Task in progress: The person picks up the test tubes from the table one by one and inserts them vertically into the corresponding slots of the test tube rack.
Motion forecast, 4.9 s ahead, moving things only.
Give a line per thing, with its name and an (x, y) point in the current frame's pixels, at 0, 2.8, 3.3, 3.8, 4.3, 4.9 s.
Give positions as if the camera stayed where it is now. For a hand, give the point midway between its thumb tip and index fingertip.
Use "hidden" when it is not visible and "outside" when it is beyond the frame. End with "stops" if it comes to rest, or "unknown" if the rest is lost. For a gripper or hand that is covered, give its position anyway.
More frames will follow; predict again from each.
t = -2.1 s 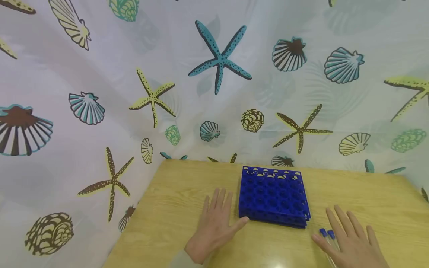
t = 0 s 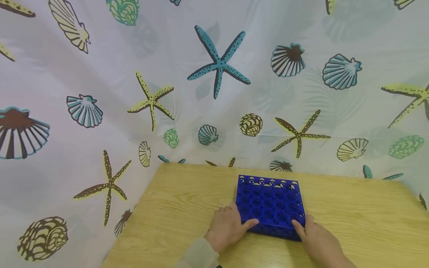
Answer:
clear test tube with blue cap: hidden hidden hidden hidden (328, 218) (313, 207)

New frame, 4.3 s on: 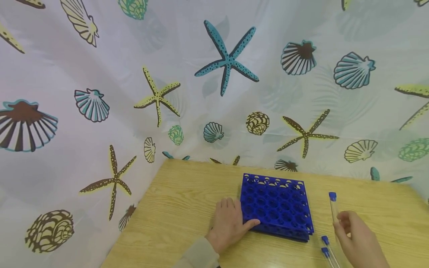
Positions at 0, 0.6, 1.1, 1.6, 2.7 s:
clear test tube with blue cap: (336, 220) (320, 209) (314, 212) (313, 217) (312, 222)
right hand: (331, 214) (318, 203) (311, 206) (310, 213) (308, 218)

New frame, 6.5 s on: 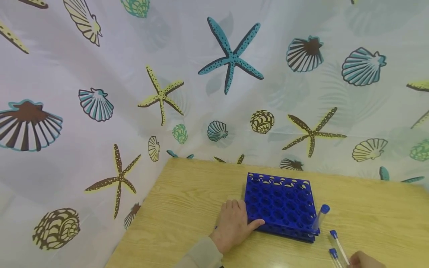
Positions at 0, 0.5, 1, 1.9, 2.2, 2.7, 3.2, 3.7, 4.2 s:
clear test tube with blue cap: hidden (341, 235) (336, 213) (325, 197) (322, 199) (318, 203) (314, 207) stops

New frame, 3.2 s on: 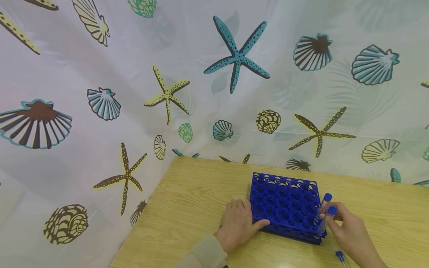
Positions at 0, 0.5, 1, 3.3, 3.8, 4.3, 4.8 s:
clear test tube with blue cap: (344, 263) (344, 263) (344, 263) hidden hidden (346, 246) (342, 235)

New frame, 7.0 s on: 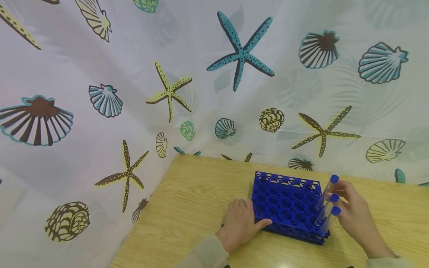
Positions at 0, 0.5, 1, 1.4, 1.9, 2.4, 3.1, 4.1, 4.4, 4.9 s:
left hand: (257, 214) (257, 215) (258, 214) (258, 214) (258, 214) (258, 214) (258, 214) (257, 214) (257, 214) (249, 209)
right hand: (323, 187) (320, 192) (319, 193) (321, 194) (328, 203) (327, 221) (315, 227) stops

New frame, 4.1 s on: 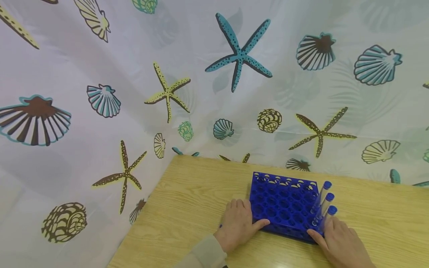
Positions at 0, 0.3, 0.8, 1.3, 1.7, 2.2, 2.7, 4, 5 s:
clear test tube with blue cap: hidden hidden hidden (212, 248) (212, 248) (211, 247) (210, 245) (213, 234) (262, 206)
left hand: (255, 214) (255, 214) (247, 209) (223, 212) (210, 230) (210, 236) (212, 236) (218, 225) (262, 201)

